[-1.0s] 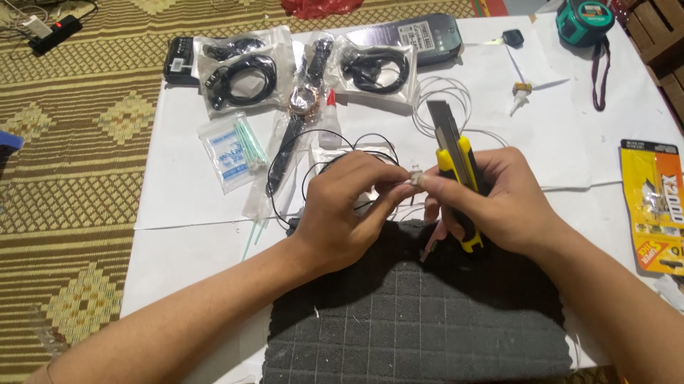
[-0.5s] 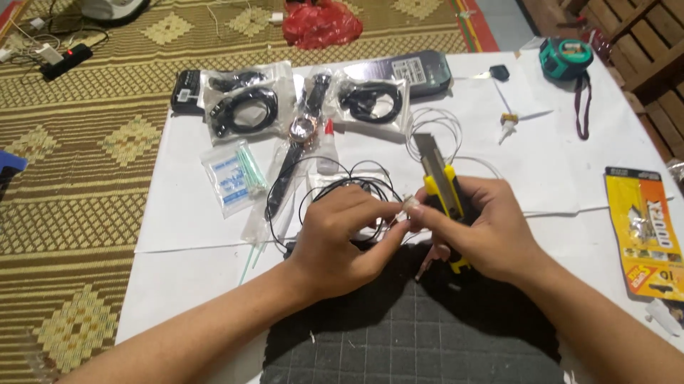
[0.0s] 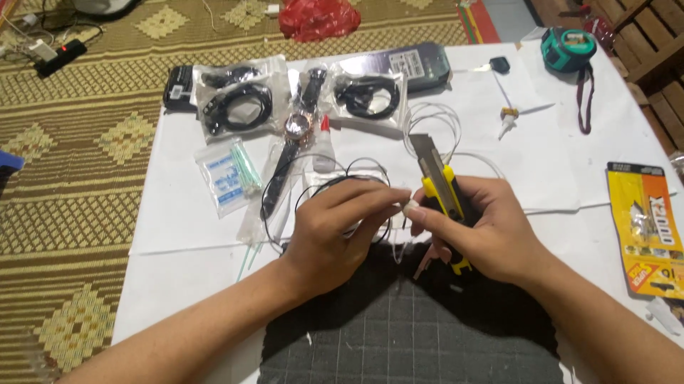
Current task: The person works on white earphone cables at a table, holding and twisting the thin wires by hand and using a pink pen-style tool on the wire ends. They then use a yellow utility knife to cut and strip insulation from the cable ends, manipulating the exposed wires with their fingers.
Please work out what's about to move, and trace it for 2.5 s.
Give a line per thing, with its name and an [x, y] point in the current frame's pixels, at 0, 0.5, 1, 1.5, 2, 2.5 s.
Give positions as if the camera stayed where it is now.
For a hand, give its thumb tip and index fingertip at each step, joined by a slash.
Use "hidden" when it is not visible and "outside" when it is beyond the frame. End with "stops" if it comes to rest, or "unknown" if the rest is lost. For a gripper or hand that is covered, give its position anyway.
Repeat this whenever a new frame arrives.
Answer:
left hand: [393, 209]/[407, 193] [392, 214]/[402, 208] [394, 218]/[397, 203] [387, 217]/[408, 203] [389, 215]/[405, 206] [396, 212]/[400, 204]
right hand: [414, 217]/[413, 207] [414, 219]/[411, 210] [410, 225]/[414, 222] [409, 226]/[410, 224] [409, 227]/[412, 224] [415, 222]/[410, 218]

